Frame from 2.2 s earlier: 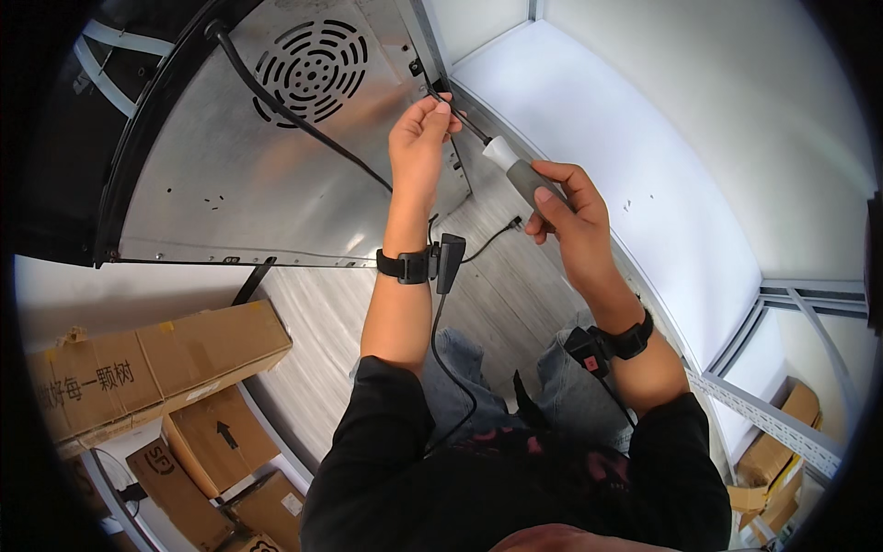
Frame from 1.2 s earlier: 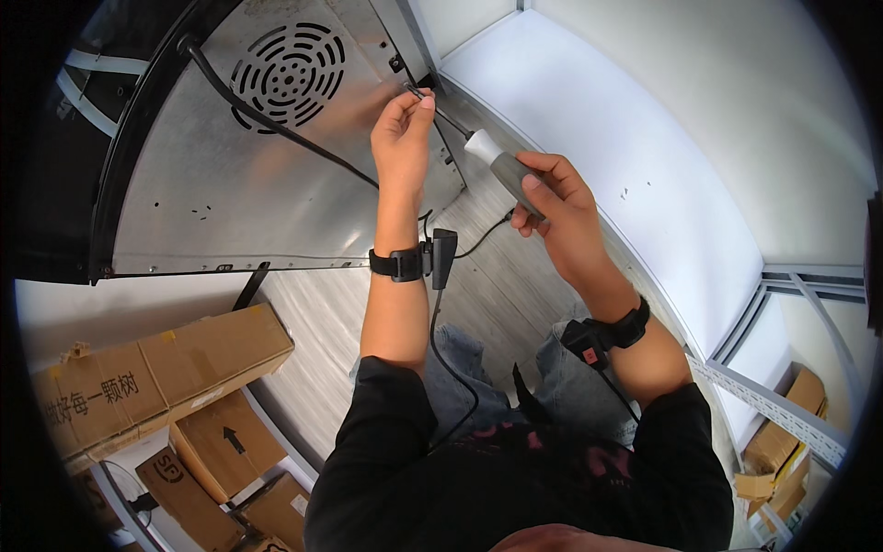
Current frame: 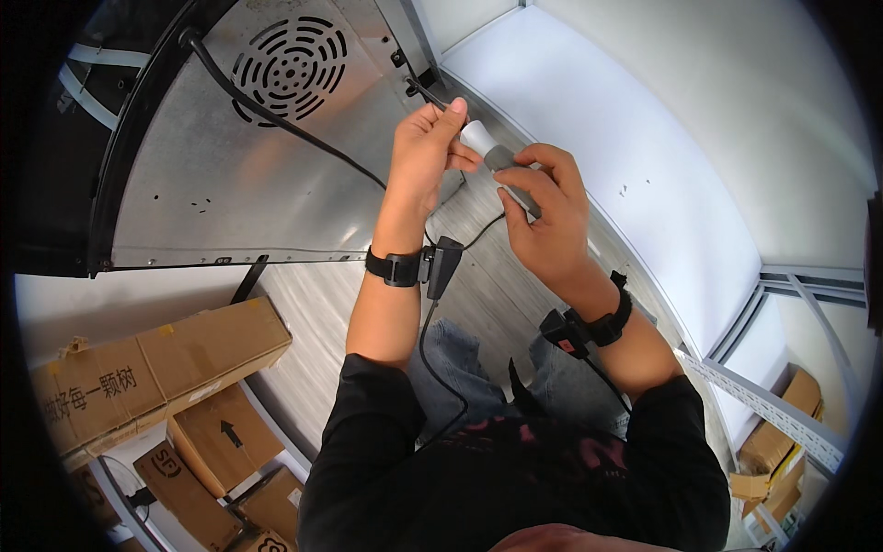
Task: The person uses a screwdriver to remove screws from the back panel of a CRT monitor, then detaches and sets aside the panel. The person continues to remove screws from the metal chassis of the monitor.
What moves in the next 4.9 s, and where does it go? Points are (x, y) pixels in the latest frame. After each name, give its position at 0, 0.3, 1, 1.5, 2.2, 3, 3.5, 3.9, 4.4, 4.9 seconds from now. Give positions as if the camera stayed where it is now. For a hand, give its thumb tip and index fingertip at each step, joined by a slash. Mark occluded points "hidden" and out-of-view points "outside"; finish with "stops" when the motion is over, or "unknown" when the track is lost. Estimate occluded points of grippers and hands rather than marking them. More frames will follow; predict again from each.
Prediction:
grey-handled screwdriver: (483, 142) (485, 146) (487, 144) (487, 145) (483, 154) (484, 154) (491, 162) (529, 169) (662, 180) (661, 222)
small metal screw: (408, 80) (409, 78) (408, 80) (409, 80) (410, 81) (409, 84) (408, 92) (434, 102) (536, 156) (599, 200)
left hand: (456, 102)/(466, 122) (457, 100)/(468, 121) (465, 105)/(472, 130) (459, 106)/(470, 127) (458, 108)/(468, 121) (433, 97)/(432, 89) (399, 95)/(426, 86) (434, 96)/(454, 97) (585, 161)/(584, 160) (610, 203)/(608, 198)
right hand: (503, 195)/(513, 160) (502, 191)/(517, 159) (510, 189)/(521, 152) (509, 194)/(523, 149) (503, 195)/(513, 154) (502, 202)/(511, 162) (513, 209)/(518, 169) (552, 212)/(553, 175) (685, 204)/(679, 190) (674, 242)/(672, 232)

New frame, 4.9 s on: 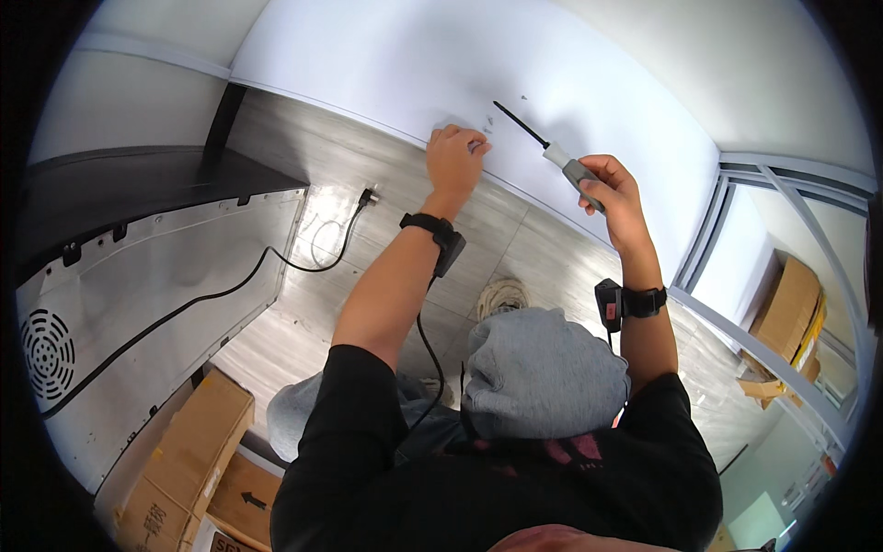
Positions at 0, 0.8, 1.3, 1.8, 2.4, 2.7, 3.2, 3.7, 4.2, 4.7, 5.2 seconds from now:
grey-handled screwdriver: (559, 157) (486, 108) (206, 234) (228, 249) (237, 253) (236, 250) (240, 248) (237, 252) (246, 249) (246, 248) (249, 243)
left hand: (486, 145)/(482, 140) (415, 158)/(403, 142) (183, 224)/(198, 201) (188, 204)/(200, 185) (187, 209)/(196, 191) stops
right hand: (585, 183)/(580, 166) (534, 127)/(517, 110) (223, 244)/(232, 202) (251, 282)/(262, 240) (268, 280)/(265, 248) (267, 275)/(266, 245) (271, 275)/(266, 239) (265, 289)/(267, 250) (271, 274)/(271, 248) (271, 296)/(274, 254) (277, 290)/(278, 239)

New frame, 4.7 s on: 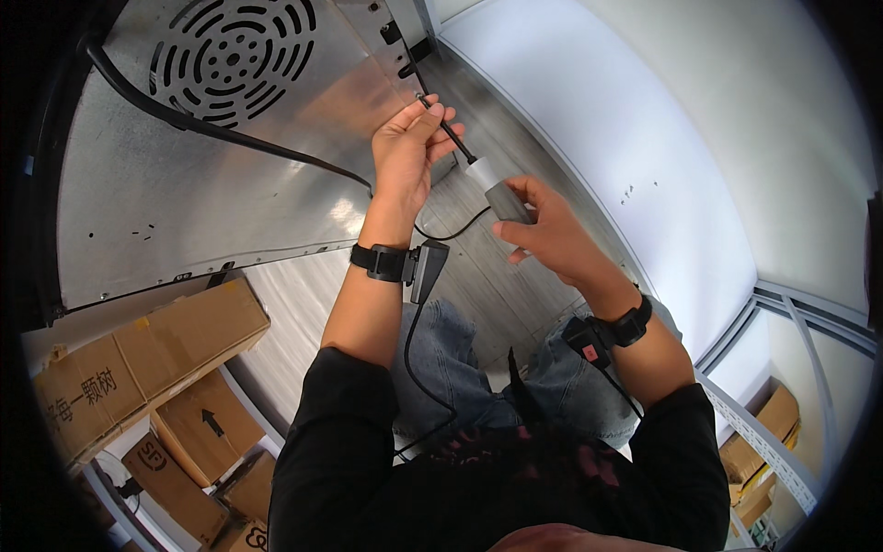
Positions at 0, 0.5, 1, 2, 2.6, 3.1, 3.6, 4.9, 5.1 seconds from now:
left hand: (434, 106)/(439, 99) (436, 107)/(440, 100) (434, 110)/(439, 99) (415, 112)/(436, 100) (408, 102)/(435, 99) (417, 98)/(436, 98) (413, 100)/(437, 94) stops
right hand: (495, 224)/(498, 195) (497, 222)/(507, 185) (497, 220)/(501, 186) (491, 223)/(495, 187) (508, 207)/(497, 185) (513, 209)/(498, 185) (510, 210)/(500, 188) (493, 217)/(492, 183) (492, 214)/(488, 181)

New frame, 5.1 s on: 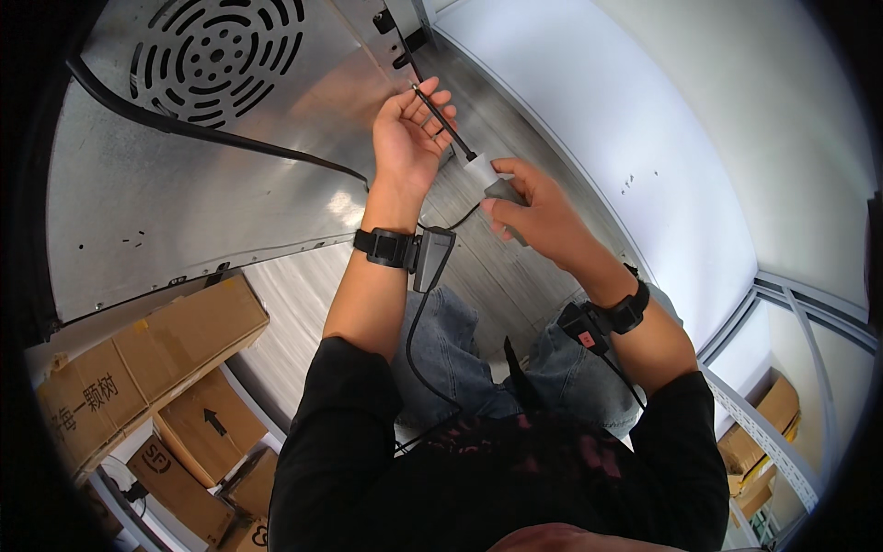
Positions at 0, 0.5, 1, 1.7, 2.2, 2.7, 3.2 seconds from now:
grey-handled screwdriver: (480, 170) (481, 169) (479, 169) (482, 176) (569, 178) (667, 204) (661, 236)
small metal screw: (414, 87) (415, 85) (413, 86) (415, 87) (493, 100) hidden hidden
left hand: (407, 95)/(436, 83) (407, 94)/(437, 81) (406, 93)/(436, 83) (413, 95)/(435, 87) (481, 95)/(493, 97) (605, 133)/(606, 134) (608, 188)/(611, 184)
right hand: (491, 206)/(487, 173) (485, 210)/(486, 177) (488, 206)/(492, 173) (502, 211)/(495, 174) (597, 212)/(577, 173) (684, 227)/(668, 204) (670, 258)/(662, 237)

